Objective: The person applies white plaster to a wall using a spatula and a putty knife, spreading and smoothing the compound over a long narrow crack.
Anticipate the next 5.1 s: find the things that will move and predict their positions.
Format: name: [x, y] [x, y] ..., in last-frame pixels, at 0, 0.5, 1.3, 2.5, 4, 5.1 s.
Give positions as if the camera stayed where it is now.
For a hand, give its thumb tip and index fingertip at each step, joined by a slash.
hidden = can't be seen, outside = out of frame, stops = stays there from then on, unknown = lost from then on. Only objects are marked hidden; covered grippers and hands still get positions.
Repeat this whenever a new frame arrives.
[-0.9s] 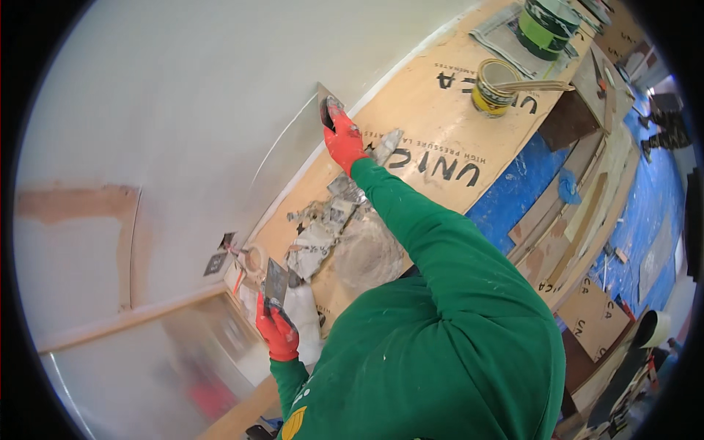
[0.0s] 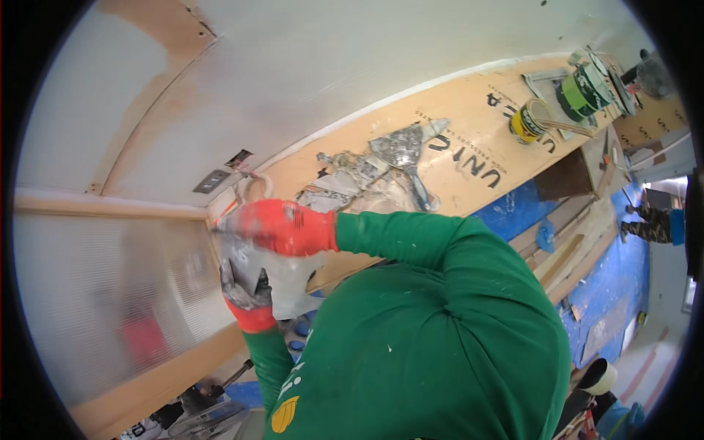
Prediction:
small metal putty blade: [233, 224] [443, 99] [394, 110] [485, 42] [333, 184] [538, 179]
wide metal plaster scraper: [243, 264] [252, 201] [274, 197] [254, 191] [259, 249] [506, 190]
left hand: [253, 273]/[229, 259] [257, 215]/[231, 197] [288, 212]/[249, 192] [272, 205]/[231, 183] [228, 263]/[223, 245] [492, 184]/[493, 175]
right hand: [258, 234]/[233, 214] [443, 100]/[437, 101] [397, 128]/[400, 112] [473, 58]/[479, 48] [362, 215]/[340, 186] [548, 190]/[543, 176]

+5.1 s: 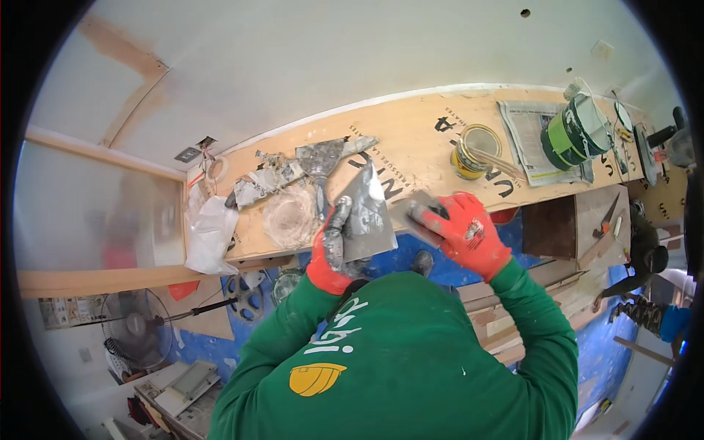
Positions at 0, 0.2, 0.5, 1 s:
small metal putty blade: [417, 216] [473, 216] [492, 224] [515, 177]
wide metal plaster scraper: [367, 218] [364, 212] [372, 213] [407, 185]
wooden stirring stick: [496, 162] [496, 162] [496, 162] [505, 128]
left hand: [345, 206]/[354, 199] [335, 198]/[345, 189] [346, 199]/[357, 190] [394, 165]/[420, 168]
right hand: [435, 233]/[421, 214] [482, 223]/[481, 208] [492, 180]/[502, 164] [497, 137]/[504, 132]

